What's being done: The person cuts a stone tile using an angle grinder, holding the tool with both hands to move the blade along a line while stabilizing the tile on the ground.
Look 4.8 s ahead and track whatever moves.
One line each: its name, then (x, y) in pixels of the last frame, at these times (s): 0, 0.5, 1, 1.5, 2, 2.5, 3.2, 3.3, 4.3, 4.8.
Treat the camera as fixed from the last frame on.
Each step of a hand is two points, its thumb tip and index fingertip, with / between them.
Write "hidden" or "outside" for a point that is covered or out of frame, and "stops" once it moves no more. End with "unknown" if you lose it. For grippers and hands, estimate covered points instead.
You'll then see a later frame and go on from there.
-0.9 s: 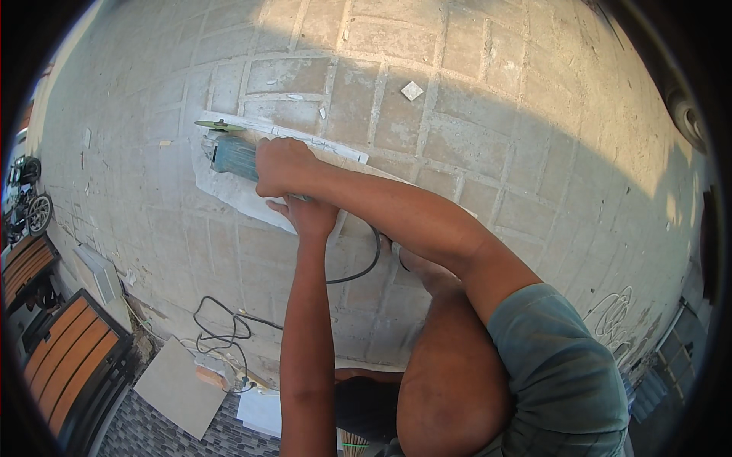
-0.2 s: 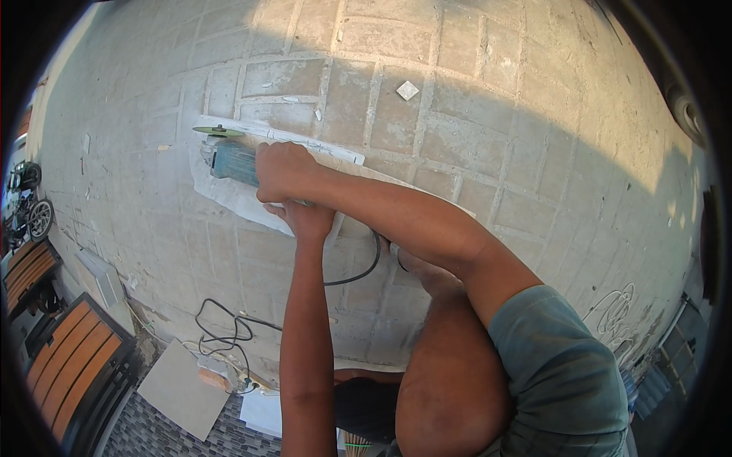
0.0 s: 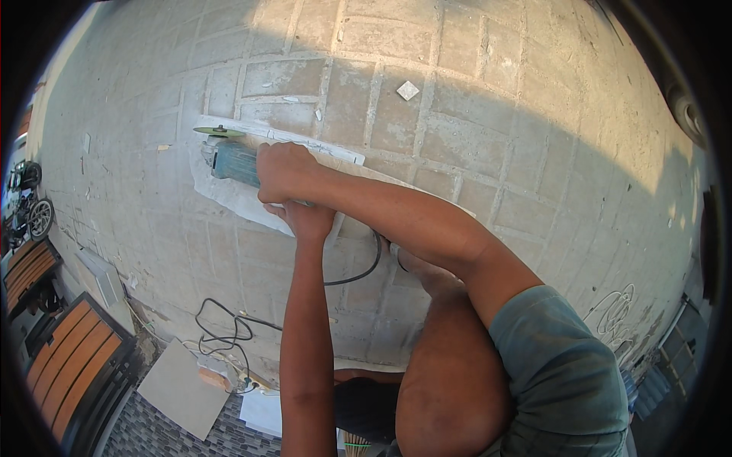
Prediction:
teal angle grinder with green disc: (237, 162) (240, 165) (239, 166) (243, 166) (245, 166) (246, 167) (250, 169) (251, 169) (255, 170) (259, 171)
left hand: (330, 186)/(294, 163) (327, 188)/(294, 165) (326, 188)/(295, 165) (331, 191)/(298, 166) (333, 192)/(300, 166) (335, 193)/(296, 167) (332, 193)/(302, 167) (332, 193)/(302, 167) (324, 193)/(305, 172) (326, 192)/(307, 174)
right hand: (273, 193)/(273, 168) (277, 193)/(276, 170) (277, 195)/(276, 171) (282, 195)/(280, 172) (286, 197)/(282, 172) (286, 199)/(284, 172) (286, 202)/(289, 174) (286, 202)/(289, 175) (281, 210)/(292, 173) (291, 201)/(295, 174)

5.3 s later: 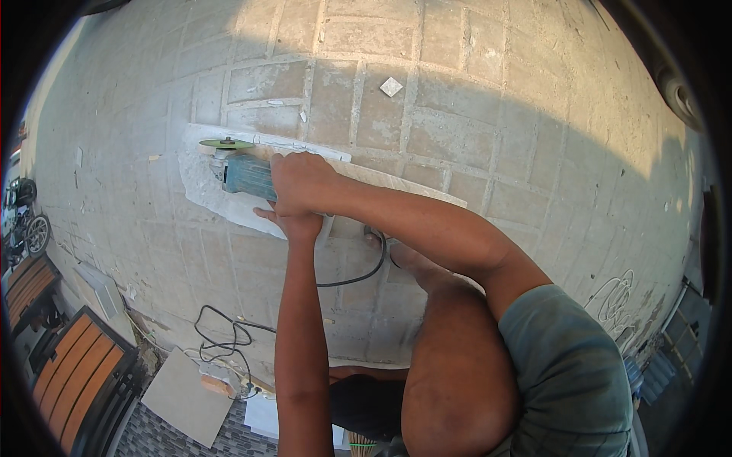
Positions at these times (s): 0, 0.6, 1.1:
teal angle grinder with green disc: (249, 176) (269, 155) (398, 102)
left hand: (318, 194)/(292, 177) (328, 189)/(287, 166) (402, 211)/(399, 163)
right hand: (283, 203)/(287, 176) (305, 196)/(307, 157) (403, 158)/(414, 121)

